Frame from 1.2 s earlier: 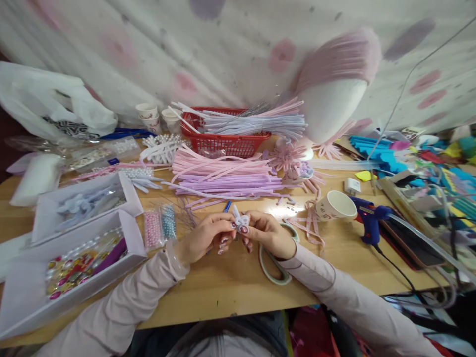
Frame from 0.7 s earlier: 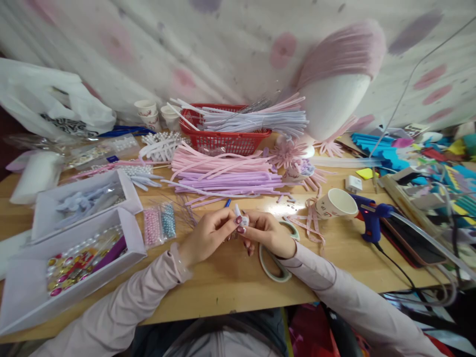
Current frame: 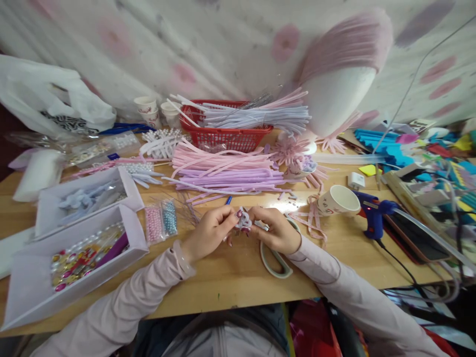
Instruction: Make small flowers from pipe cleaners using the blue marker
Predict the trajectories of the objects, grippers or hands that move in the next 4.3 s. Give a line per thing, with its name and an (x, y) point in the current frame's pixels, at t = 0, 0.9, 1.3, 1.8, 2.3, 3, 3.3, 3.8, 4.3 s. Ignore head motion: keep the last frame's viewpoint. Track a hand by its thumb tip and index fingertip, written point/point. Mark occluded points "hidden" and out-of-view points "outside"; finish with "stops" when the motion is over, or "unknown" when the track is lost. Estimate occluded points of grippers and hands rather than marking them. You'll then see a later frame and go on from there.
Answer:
left hand: (242, 213)/(238, 228) (238, 224)/(245, 221) (238, 225)/(243, 225) (238, 217)/(236, 221) (239, 218)/(241, 217) (239, 224)/(247, 216) (241, 223)/(244, 217) (240, 221)/(241, 221) (247, 213)/(245, 224)
right hand: (246, 227)/(250, 231) (250, 210)/(251, 216) (248, 215)/(248, 218) (247, 220)/(243, 219) (248, 212)/(245, 212) (245, 207)/(246, 217) (245, 208)/(246, 216) (251, 212)/(247, 214) (260, 201)/(254, 205)

